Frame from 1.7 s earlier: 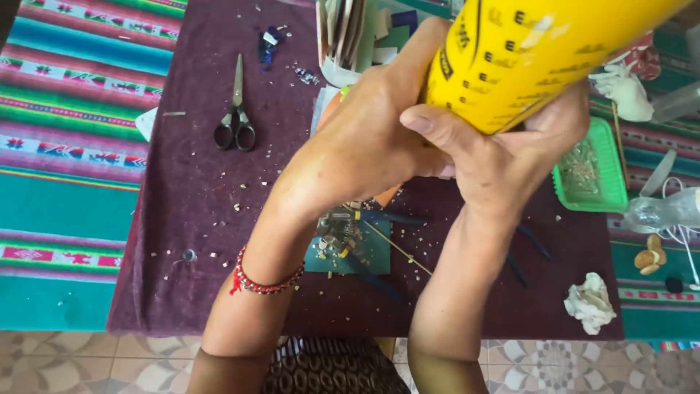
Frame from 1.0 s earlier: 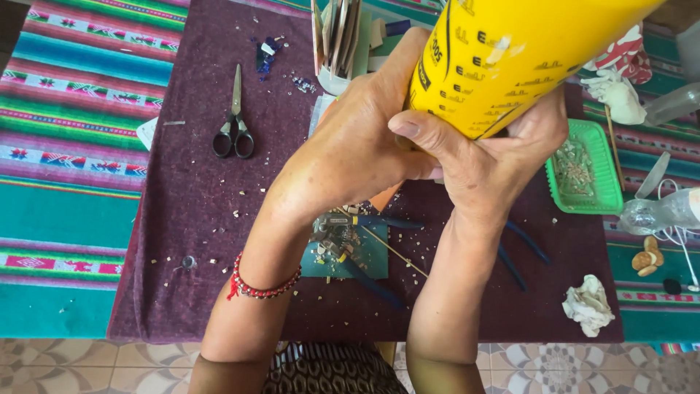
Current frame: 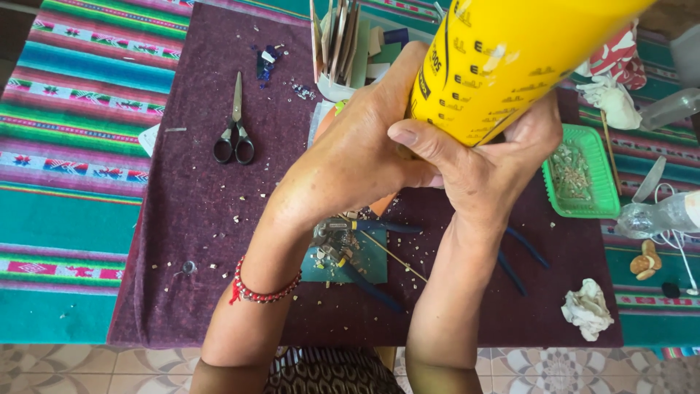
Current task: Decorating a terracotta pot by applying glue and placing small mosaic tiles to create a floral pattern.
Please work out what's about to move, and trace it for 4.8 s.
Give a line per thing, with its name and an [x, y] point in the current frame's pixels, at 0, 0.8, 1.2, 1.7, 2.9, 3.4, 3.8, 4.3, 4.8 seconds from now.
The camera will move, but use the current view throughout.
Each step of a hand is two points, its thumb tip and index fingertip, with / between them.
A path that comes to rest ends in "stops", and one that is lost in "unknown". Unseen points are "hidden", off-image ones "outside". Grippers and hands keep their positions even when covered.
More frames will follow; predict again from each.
yellow glue bottle: [509, 63] [549, 70] [593, 119] [540, 295] [547, 133] [509, 144] stops
left hand: [436, 175]/[436, 93] [461, 183]/[464, 96] [483, 194]/[514, 88] [503, 204]/[563, 205] [522, 166]/[541, 108] [456, 239]/[486, 198] [382, 214]/[388, 174] [378, 219]/[384, 171] [378, 214]/[381, 161]
right hand: [403, 122]/[487, 78] [429, 148]/[502, 85] [483, 194]/[573, 97] [511, 257]/[552, 138] [520, 141]/[579, 104] [505, 182]/[565, 162] [426, 195]/[485, 168] [424, 193]/[470, 163] [430, 191]/[479, 161]

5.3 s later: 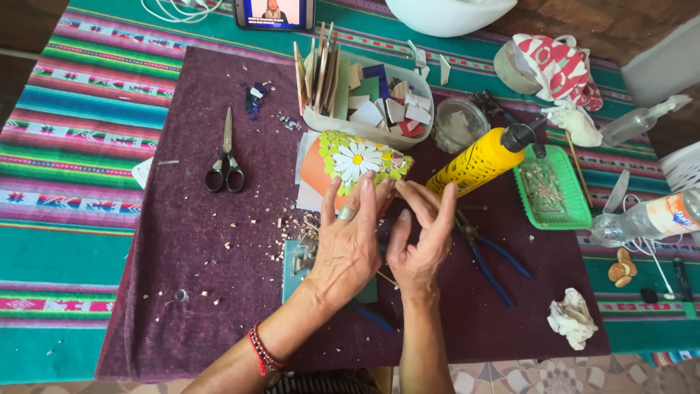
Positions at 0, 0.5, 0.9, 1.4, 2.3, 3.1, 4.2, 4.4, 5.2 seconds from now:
wooden skewer: [385, 277] [385, 277] [385, 277] hidden hidden [474, 226] [473, 266] [480, 267] [448, 269]
left hand: [358, 234]/[369, 179] [358, 229]/[353, 177] [349, 222]/[328, 175] [342, 212]/[340, 168] [375, 257]/[404, 234] [355, 255]/[384, 251] [380, 261]/[394, 229] [377, 257]/[390, 225] [371, 251]/[387, 216]
right hand: [408, 210]/[453, 180] [415, 212]/[463, 184] [413, 225]/[432, 195] [371, 264]/[369, 258] [380, 273]/[380, 276] [461, 291]/[472, 294] [414, 226]/[428, 232] [415, 223]/[429, 230] [401, 220]/[411, 226]

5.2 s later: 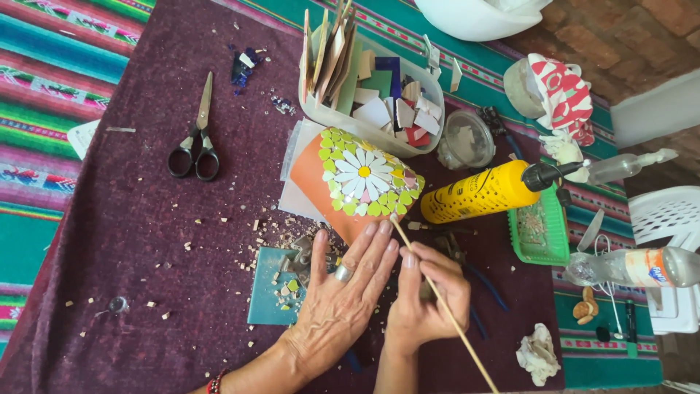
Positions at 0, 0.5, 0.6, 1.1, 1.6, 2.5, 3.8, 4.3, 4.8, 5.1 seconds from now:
wooden skewer: [446, 306] [447, 304] [447, 304] [455, 306] [456, 303] [459, 302] [460, 301] [457, 301] [459, 301] [465, 301]

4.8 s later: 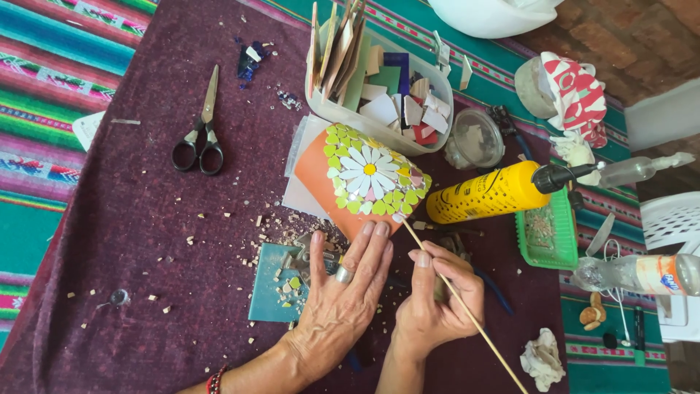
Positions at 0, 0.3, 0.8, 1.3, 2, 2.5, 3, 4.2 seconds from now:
wooden skewer: [465, 306] [471, 307] [471, 309] [444, 329] [372, 338] [368, 341] [374, 343] [284, 274]
tile nippers with blue and yellow handles: [303, 260] [303, 260] [303, 260] [303, 260] [303, 260] [303, 260] [324, 279] [345, 288]
left hand: [371, 275]/[391, 243] [371, 275]/[391, 244] [369, 275]/[391, 242] [352, 284]/[385, 248] [266, 263]/[301, 223] [293, 275]/[337, 253] [298, 289]/[331, 222] [291, 267]/[285, 201]
right hand: [424, 254]/[434, 263] [429, 253]/[440, 265] [429, 254]/[439, 266] [420, 291]/[423, 283] [325, 346]/[332, 282] [339, 331]/[335, 275] [360, 312]/[360, 286] [369, 333]/[384, 280]

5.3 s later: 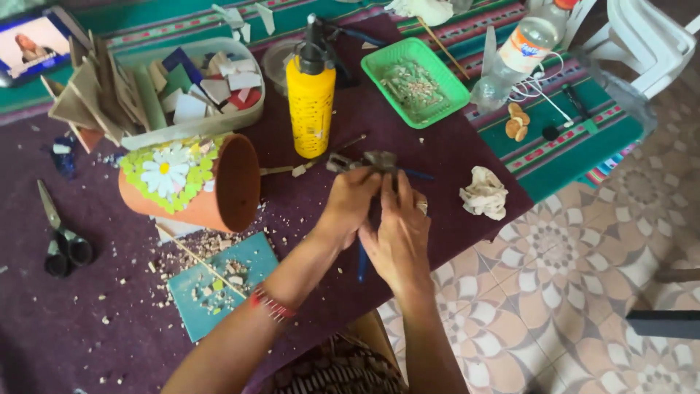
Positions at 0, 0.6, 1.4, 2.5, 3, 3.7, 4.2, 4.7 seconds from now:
tile nippers with blue and yellow handles: [372, 181] [372, 183] [392, 196] stops
small lime green mosaic tile: [218, 285] hidden hidden [205, 278] [204, 268] [192, 209] [194, 196] [191, 197]
left hand: [382, 173]/[386, 169] [420, 228]/[411, 192] [180, 307]/[175, 275] [193, 284]/[171, 257] [188, 279]/[176, 256] [169, 258]/[142, 243] [178, 244]/[166, 215] [178, 244]/[180, 232]
right hand: [363, 219]/[385, 178] [340, 224]/[339, 193] [210, 301]/[194, 298] [189, 284]/[176, 275] [190, 281]/[174, 275] [188, 215]/[182, 206] [194, 201]/[185, 191] [194, 200]/[190, 198]

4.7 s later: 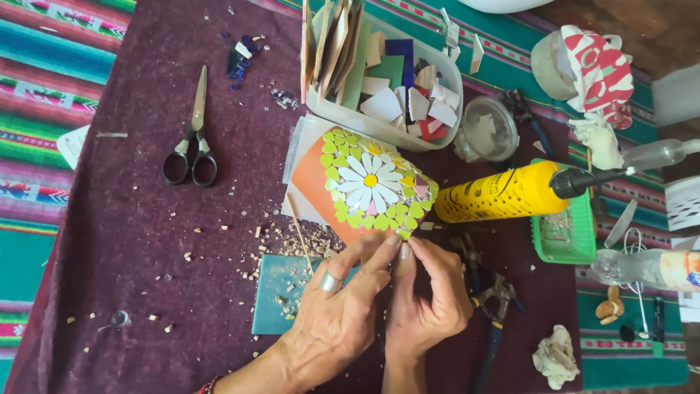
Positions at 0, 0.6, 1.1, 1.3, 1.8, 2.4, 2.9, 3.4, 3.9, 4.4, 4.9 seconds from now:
left hand: [376, 282]/[380, 267] [378, 283]/[385, 271] [379, 283]/[385, 273] [374, 283]/[380, 279] [382, 286]/[385, 278] [374, 290]/[382, 271] [376, 286]/[398, 250] [378, 285]/[398, 253] [375, 293]/[389, 269] [379, 287]/[398, 257] [396, 282]/[393, 259]
right hand: [408, 242]/[410, 241] [414, 246]/[413, 240] [411, 243]/[411, 235] [425, 251]/[420, 240] [421, 249]/[414, 239] [416, 250]/[423, 237] [416, 253]/[407, 241] [415, 251]/[409, 237] [421, 256]/[411, 242] [431, 258]/[436, 234] [400, 257]/[494, 257]

